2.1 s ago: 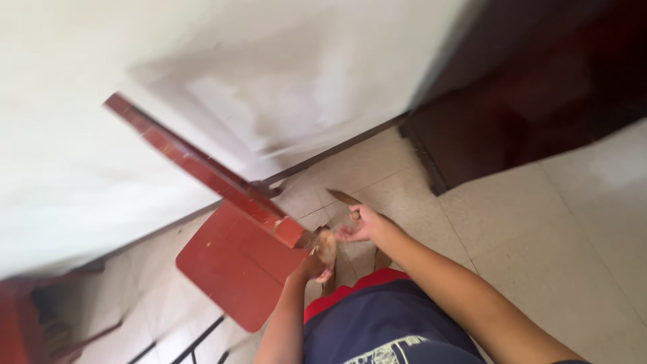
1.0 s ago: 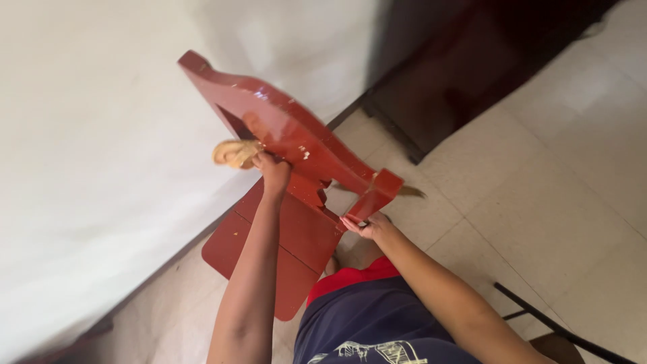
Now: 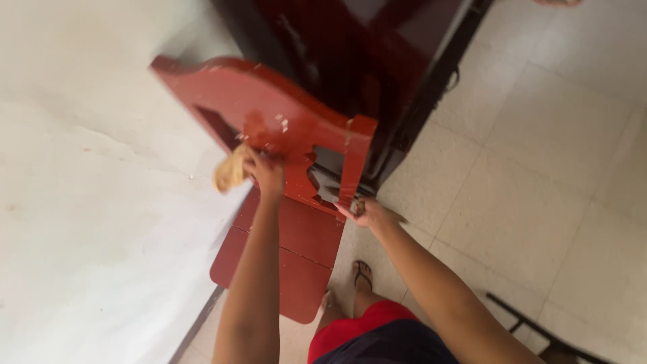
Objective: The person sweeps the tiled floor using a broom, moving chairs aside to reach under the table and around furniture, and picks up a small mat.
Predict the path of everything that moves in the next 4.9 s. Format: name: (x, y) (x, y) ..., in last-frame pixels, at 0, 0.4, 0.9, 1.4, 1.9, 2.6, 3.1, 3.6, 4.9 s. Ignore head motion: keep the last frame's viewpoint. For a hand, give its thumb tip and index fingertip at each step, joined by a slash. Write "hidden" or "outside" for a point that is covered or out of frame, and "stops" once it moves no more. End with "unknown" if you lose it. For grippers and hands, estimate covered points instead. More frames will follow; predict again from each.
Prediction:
red wooden chair: (288, 187) (295, 192) (282, 184) (288, 193) (318, 231) stops
grass broom with blue handle: (356, 205) (391, 237) (353, 194) (342, 203) (371, 224) (416, 245) (460, 255) (485, 267) (580, 276)
small beige sandal: (233, 169) (262, 215) (223, 156) (238, 169) (259, 221) (311, 241) (369, 254) (408, 251) (440, 196)
left hand: (277, 168)/(248, 151) (284, 194)/(271, 190) (255, 147)/(244, 142) (260, 145)/(261, 146) (292, 219)/(280, 210) (322, 239)/(318, 240) (370, 254)/(367, 254) (414, 260)/(410, 259) (443, 206)/(441, 206)
right hand: (360, 197)/(351, 203) (395, 252)/(392, 255) (354, 188)/(341, 189) (349, 190)/(336, 197) (372, 238)/(370, 240) (432, 300)/(427, 310) (468, 286)/(469, 287) (507, 321)/(499, 319) (546, 301)/(552, 303)

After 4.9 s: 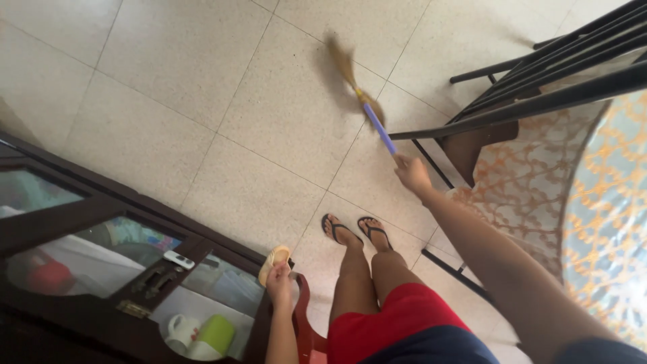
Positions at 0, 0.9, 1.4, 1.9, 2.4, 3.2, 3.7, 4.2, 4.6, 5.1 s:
grass broom with blue handle: (372, 117) (269, 160) (265, 204) (322, 75) (269, 175) (249, 201) (198, 196) (236, 229) (221, 227) (230, 187)
small beige sandal: (274, 265) (303, 264) (304, 234) (294, 222) (296, 227) (270, 231) (237, 219) (256, 201) (252, 200) (255, 196)
left hand: (285, 263)/(286, 260) (313, 265)/(313, 264) (312, 232)/(312, 231) (303, 219)/(304, 218) (305, 228)/(305, 226) (278, 227)/(278, 227) (245, 214)/(244, 213) (260, 196)/(259, 195) (257, 196)/(256, 195) (259, 191)/(259, 190)
right hand: (396, 169)/(398, 156) (325, 154)/(321, 154) (332, 182)/(332, 182) (381, 63)/(380, 57) (331, 141)/(330, 136) (266, 139)/(269, 136) (215, 142)/(219, 142) (239, 174)/(237, 177) (229, 191)/(228, 192) (253, 126)/(248, 126)

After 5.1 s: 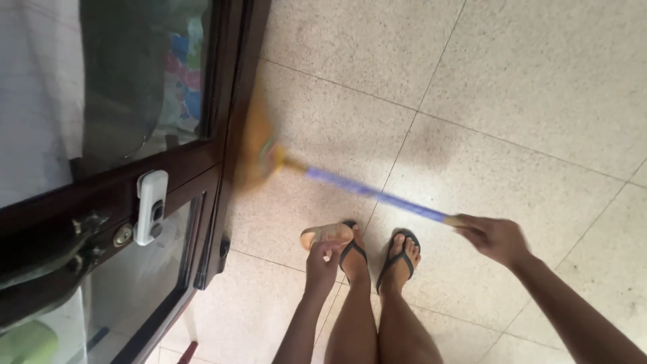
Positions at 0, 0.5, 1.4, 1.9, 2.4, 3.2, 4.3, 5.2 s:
grass broom with blue handle: (329, 178) (252, 135) (369, 159) (242, 207) (371, 146) (284, 52) (369, 154) outside
small beige sandal: (327, 237) (308, 215) (350, 264) (314, 261) (325, 281) (315, 172) (333, 299) (383, 337)
left hand: (338, 246)/(337, 243) (318, 227)/(318, 222) (362, 280)/(362, 273) (325, 274)/(325, 269) (338, 294)/(337, 289) (325, 184)/(325, 180) (349, 319)/(347, 306) outside/(388, 350)
right hand: (456, 232)/(454, 217) (290, 141)/(289, 135) (478, 268)/(482, 253) (299, 219)/(300, 210) (495, 241)/(499, 222) (346, 77)/(350, 73) (495, 303)/(483, 284) outside

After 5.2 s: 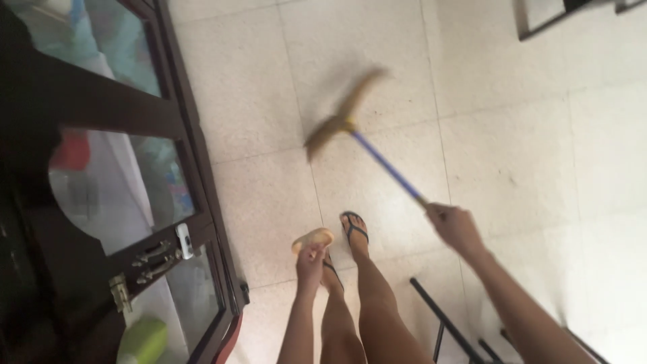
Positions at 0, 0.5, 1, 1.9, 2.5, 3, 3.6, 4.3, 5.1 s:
grass broom with blue handle: (370, 150) (282, 217) (399, 217) (490, 226) (276, 166) (420, 154) (391, 92) (237, 108) (246, 82)
small beige sandal: (312, 241) (275, 285) (317, 267) (362, 238) (266, 222) (292, 171) (273, 165) (248, 156) (260, 87)
left hand: (323, 248)/(321, 247) (284, 292)/(284, 290) (320, 273)/(322, 270) (366, 243)/(366, 241) (278, 218)/(277, 216) (296, 180)/(296, 179) (279, 169)/(279, 171) (257, 157)/(257, 159) (269, 85)/(270, 88)
right hand: (431, 215)/(432, 212) (321, 246)/(326, 246) (427, 298)/(429, 276) (510, 296)/(508, 280) (312, 201)/(315, 192) (457, 212)/(462, 206) (420, 185)/(425, 176) (294, 110)/(297, 112) (322, 68)/(323, 72)

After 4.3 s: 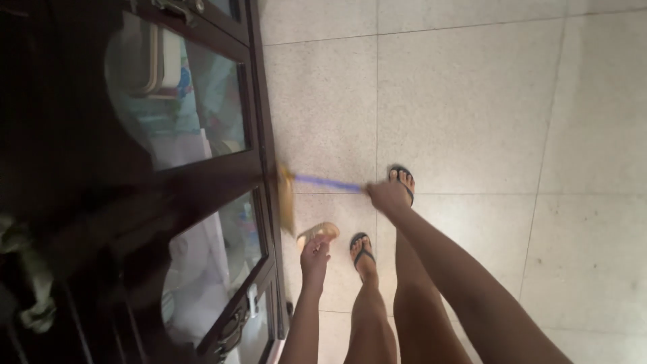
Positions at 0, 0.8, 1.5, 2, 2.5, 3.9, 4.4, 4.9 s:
grass broom with blue handle: (313, 180) (326, 151) (278, 81) (300, 110) (269, 93) (321, 77) (316, 33) outside
small beige sandal: (317, 236) (340, 158) (316, 111) (322, 107) (295, 104) (314, 155) (307, 154) (308, 137)
left hand: (327, 241)/(325, 236) (349, 159)/(349, 158) (326, 117)/(325, 112) (330, 114)/(331, 110) (308, 116)/(308, 109) (326, 161)/(325, 156) (321, 160)/(322, 157) (322, 144)/(323, 141)
right hand: (372, 192)/(374, 192) (413, 154)/(412, 154) (324, 84)/(322, 80) (386, 116)/(382, 111) (289, 85)/(291, 84) (383, 141)/(389, 147) (372, 82)/(386, 98) (339, 27)/(344, 31)

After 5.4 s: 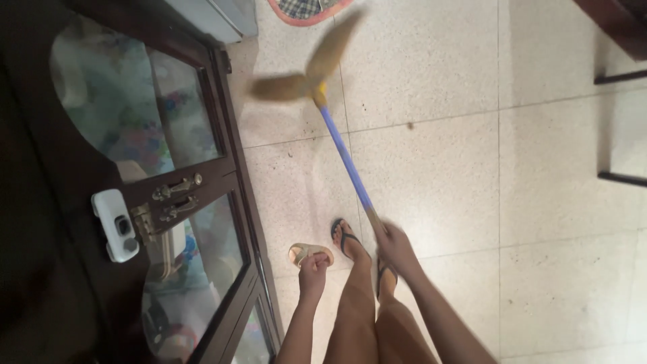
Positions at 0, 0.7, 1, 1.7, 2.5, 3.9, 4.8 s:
grass broom with blue handle: (335, 134) (365, 198) (467, 255) (364, 248) (422, 312) (487, 346) outside
small beige sandal: (310, 255) (325, 304) (348, 323) (336, 339) (336, 343) (431, 341) outside
left hand: (324, 263)/(324, 258) (338, 311)/(339, 305) (359, 327)/(360, 322) (345, 345)/(344, 340) (345, 351)/(345, 343) (434, 356)/(430, 349) outside
right hand: (374, 224)/(373, 227) (412, 242)/(410, 239) (493, 302)/(495, 306) (380, 278)/(378, 273) outside outside outside

